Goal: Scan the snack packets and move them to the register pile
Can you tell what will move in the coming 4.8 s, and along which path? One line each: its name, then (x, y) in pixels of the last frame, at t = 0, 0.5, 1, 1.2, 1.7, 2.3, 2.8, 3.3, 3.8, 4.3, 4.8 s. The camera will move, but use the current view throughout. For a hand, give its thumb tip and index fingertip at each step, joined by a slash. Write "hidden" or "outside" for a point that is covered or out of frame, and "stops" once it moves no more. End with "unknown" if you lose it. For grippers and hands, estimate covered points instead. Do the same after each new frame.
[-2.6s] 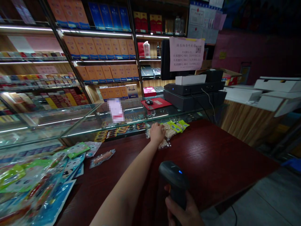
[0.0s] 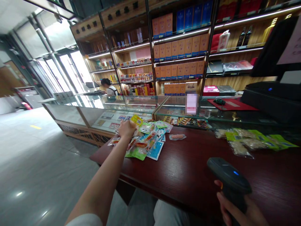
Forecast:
handheld barcode scanner: hidden (235, 179) (245, 182) (247, 183) (249, 186) (267, 188) (277, 184) (276, 183) (276, 183) (260, 184) (232, 186)
yellow-green topped snack packet: (135, 122) (186, 131) (204, 139) (205, 140) (204, 139) (216, 139) (236, 127) (239, 125) (240, 125) (233, 129) (233, 129)
left hand: (137, 129)/(131, 125) (189, 137)/(184, 134) (206, 148)/(199, 141) (206, 147)/(200, 141) (205, 147)/(199, 140) (207, 146)/(197, 138) (229, 125)/(224, 126) (241, 127)/(231, 119) (233, 132)/(231, 125) (212, 144)/(212, 136) (183, 148)/(186, 140)

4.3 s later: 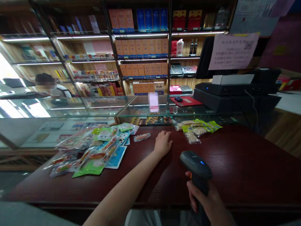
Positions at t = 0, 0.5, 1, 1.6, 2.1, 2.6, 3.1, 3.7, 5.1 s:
handheld barcode scanner: (198, 168) (181, 177) (180, 173) (180, 170) (191, 168) (190, 168) (184, 170) (180, 170) (213, 167)
small clear packet of red snack: (142, 137) (142, 137) (142, 137) (149, 137) (160, 136) (161, 137) (161, 138) (159, 138) (193, 136)
left hand: (171, 141)/(171, 133) (145, 152)/(148, 142) (141, 140)/(143, 138) (149, 141)/(146, 139) (162, 138)/(161, 136) (152, 134)/(165, 135) (163, 139)/(162, 135) (159, 137)/(160, 136) (194, 137)/(187, 136)
right hand: (187, 179)/(186, 174) (170, 194)/(171, 185) (169, 186)/(171, 180) (171, 182)/(172, 177) (181, 177)/(181, 172) (180, 177)/(180, 172) (174, 181)/(178, 180) (172, 181)/(175, 180) (205, 173)/(201, 171)

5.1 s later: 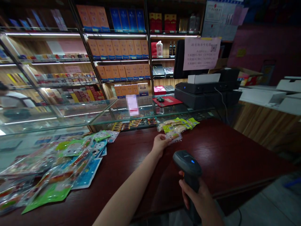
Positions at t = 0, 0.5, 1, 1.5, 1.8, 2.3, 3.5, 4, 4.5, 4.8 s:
handheld barcode scanner: (189, 168) (197, 166) (208, 168) (183, 176) (159, 184) (153, 186) (164, 179) (163, 176) (167, 177) (175, 175)
small clear packet of red snack: (173, 137) (185, 137) (187, 139) stops
small clear packet of orange snack: hidden hidden hidden hidden hidden (52, 180) (140, 151) (145, 151) stops
left hand: (173, 138)/(167, 138) (181, 141)/(179, 137) (185, 137)/(182, 137) (163, 147)/(165, 147) (136, 158)/(138, 157) (84, 165)/(85, 162) (146, 153)/(143, 148) (150, 156)/(149, 149) (151, 156)/(149, 149) (151, 159)/(148, 147)
right hand: (180, 177)/(179, 174) (187, 175)/(186, 172) (196, 177)/(196, 172) (172, 190)/(174, 183) (146, 206)/(152, 193) (141, 210)/(146, 199) (153, 196)/(160, 196) (151, 192)/(156, 187) (155, 192)/(159, 184) (164, 190)/(167, 182)

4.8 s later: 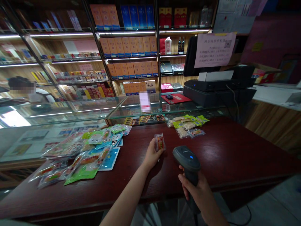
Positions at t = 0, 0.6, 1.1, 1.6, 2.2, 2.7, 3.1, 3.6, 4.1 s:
handheld barcode scanner: (188, 163) (203, 157) (205, 157) (200, 156) (164, 163) (163, 163) (164, 163) (173, 158) (178, 159)
small clear packet of orange snack: (159, 143) (183, 131) (190, 125) (189, 133) stops
small clear packet of orange snack: hidden hidden hidden hidden (87, 163) (87, 163) (97, 154) (153, 139) (158, 139)
left hand: (163, 150)/(160, 139) (182, 133)/(177, 131) (185, 128)/(182, 127) (176, 131)/(177, 129) (142, 141)/(145, 142) (110, 153)/(109, 153) (115, 151)/(114, 150) (148, 135)/(147, 139) (153, 137)/(155, 140)
right hand: (179, 173)/(180, 168) (196, 163)/(195, 162) (197, 163)/(196, 163) (192, 163)/(192, 162) (155, 177)/(159, 173) (152, 179)/(156, 175) (155, 177)/(158, 172) (163, 169)/(166, 166) (169, 169)/(173, 168)

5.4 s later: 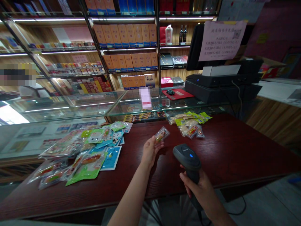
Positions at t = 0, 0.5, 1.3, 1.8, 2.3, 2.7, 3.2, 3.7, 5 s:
handheld barcode scanner: (189, 161) (186, 161) (185, 162) (187, 162) (192, 161) (203, 159) (213, 158) (204, 159) (166, 173)
small clear packet of orange snack: (161, 136) (163, 139) (164, 139) (164, 140) (166, 139) (176, 131) (186, 124) (187, 130) (187, 130)
clear packet of orange-red snack: (91, 159) (91, 159) (91, 159) (91, 159) (91, 159) (91, 159) (91, 159) (91, 159) (77, 170)
left hand: (155, 135)/(158, 138) (167, 144)/(164, 137) (168, 145)/(167, 140) (169, 145)/(166, 138) (168, 143)/(163, 141) (178, 134)/(173, 130) (183, 125)/(180, 125) (178, 132)/(179, 130) (98, 164)/(101, 162)
right hand: (180, 172)/(182, 169) (176, 173)/(179, 172) (177, 173)/(180, 174) (178, 173)/(182, 174) (184, 171)/(186, 171) (195, 168)/(194, 165) (205, 166)/(202, 163) (196, 169)/(195, 163) (157, 192)/(160, 183)

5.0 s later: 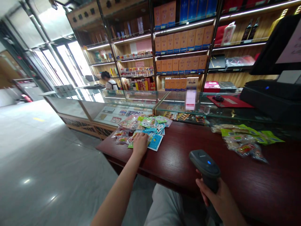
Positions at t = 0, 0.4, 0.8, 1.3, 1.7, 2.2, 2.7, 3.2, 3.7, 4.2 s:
handheld barcode scanner: (206, 167) (214, 166) (233, 168) (230, 166) (234, 167) (235, 168) (240, 171) (259, 179) (275, 183) (279, 182)
clear packet of orange-red snack: (137, 137) (164, 129) (207, 134) (211, 140) (215, 140) (215, 140) (217, 140) (222, 137) (243, 124) (240, 126)
left hand: (148, 138)/(149, 138) (167, 130)/(168, 131) (202, 132)/(199, 134) (212, 145)/(208, 138) (214, 148)/(211, 140) (213, 148)/(212, 139) (214, 147)/(211, 139) (215, 138)/(207, 137) (237, 129)/(231, 126) (229, 129)/(225, 127)
right hand: (196, 177)/(197, 174) (203, 176)/(203, 172) (221, 175)/(220, 172) (218, 171)/(223, 178) (222, 172)/(223, 172) (223, 174)/(224, 175) (228, 175)/(228, 174) (245, 183)/(241, 181) (260, 186)/(253, 184) (263, 183)/(256, 183)

